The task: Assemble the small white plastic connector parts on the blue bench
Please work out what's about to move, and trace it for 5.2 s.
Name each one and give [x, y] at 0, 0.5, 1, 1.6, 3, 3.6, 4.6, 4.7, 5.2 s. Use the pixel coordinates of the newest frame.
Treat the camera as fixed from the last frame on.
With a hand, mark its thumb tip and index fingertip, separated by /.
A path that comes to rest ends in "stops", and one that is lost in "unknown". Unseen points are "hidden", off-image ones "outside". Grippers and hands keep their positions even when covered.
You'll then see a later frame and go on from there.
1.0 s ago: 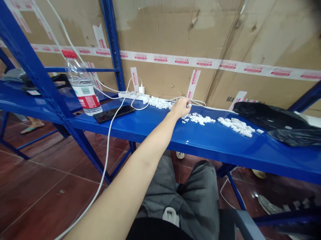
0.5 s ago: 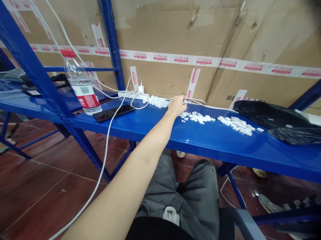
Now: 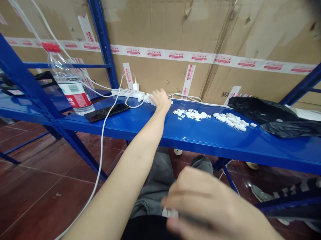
left hand: [166, 99]/[163, 93] [189, 105]/[184, 106] [195, 112]/[189, 113] [192, 111]/[189, 113] [186, 105]/[186, 105] [187, 105]/[188, 104] stops
right hand: outside/[150, 239] [207, 106]/[207, 108] [201, 113]/[205, 116] [201, 113]/[204, 114] [188, 103]/[187, 101] [190, 106]/[190, 104] [192, 107]/[190, 106] stops

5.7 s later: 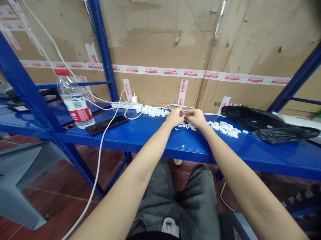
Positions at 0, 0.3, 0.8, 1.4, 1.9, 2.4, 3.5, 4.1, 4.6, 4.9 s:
left hand: [183, 117]/[185, 115] [184, 117]/[185, 115] [185, 116]/[185, 115] [185, 116]/[185, 114] [182, 115]/[182, 114] [181, 110]/[180, 111] [186, 111]/[184, 112] [187, 108]/[187, 110] [187, 109]/[187, 112] [188, 110]/[187, 113]
right hand: [188, 118]/[183, 117] [188, 116]/[184, 116] [185, 118]/[184, 115] [186, 117]/[184, 114] [186, 119]/[185, 119] [184, 120]/[184, 121] [185, 116]/[185, 117] [184, 110]/[187, 110] stops

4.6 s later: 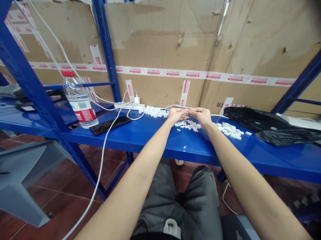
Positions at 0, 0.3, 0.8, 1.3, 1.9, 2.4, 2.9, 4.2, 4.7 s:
right hand: [186, 111]/[189, 111] [186, 113]/[189, 113] [188, 115]/[188, 117] [188, 116]/[187, 116] [187, 116]/[186, 117] [194, 116]/[191, 118] [196, 120]/[197, 120] [197, 121]/[197, 120] [197, 122]/[200, 121]

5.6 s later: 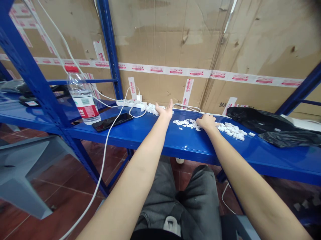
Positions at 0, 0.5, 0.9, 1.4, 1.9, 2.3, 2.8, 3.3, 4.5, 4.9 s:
left hand: [155, 102]/[162, 104] [155, 100]/[160, 102] [155, 100]/[160, 102] [154, 101]/[158, 103] [154, 101]/[157, 103] [154, 100]/[157, 103] [154, 101]/[156, 104] [155, 101]/[158, 104] [161, 99]/[165, 98] [162, 99]/[166, 98]
right hand: [198, 121]/[200, 121] [199, 121]/[201, 120] [203, 120]/[207, 118] [201, 121]/[208, 120] [202, 122]/[209, 121] [201, 122]/[209, 121] [203, 121]/[209, 120] [203, 121]/[210, 119] [207, 122]/[212, 120] [209, 121]/[215, 119]

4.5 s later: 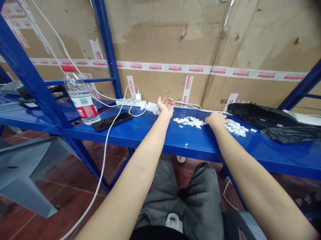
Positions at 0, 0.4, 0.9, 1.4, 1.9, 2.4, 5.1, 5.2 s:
right hand: [207, 119]/[213, 117] [210, 118]/[216, 116] [211, 118]/[216, 115] [207, 118]/[206, 116] [203, 105]/[203, 107] [207, 112]/[208, 113] [203, 114]/[203, 115] [202, 114]/[202, 113]

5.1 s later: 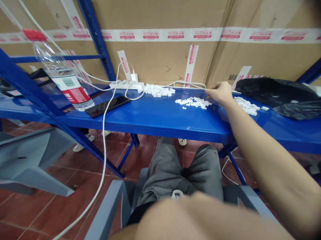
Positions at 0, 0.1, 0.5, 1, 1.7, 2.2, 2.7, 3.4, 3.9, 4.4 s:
right hand: [208, 92]/[208, 93] [207, 92]/[207, 91] [204, 91]/[200, 91] [198, 93]/[196, 91] [195, 93]/[192, 91] [192, 94]/[189, 93] [191, 95]/[188, 92] [189, 96]/[184, 95] stops

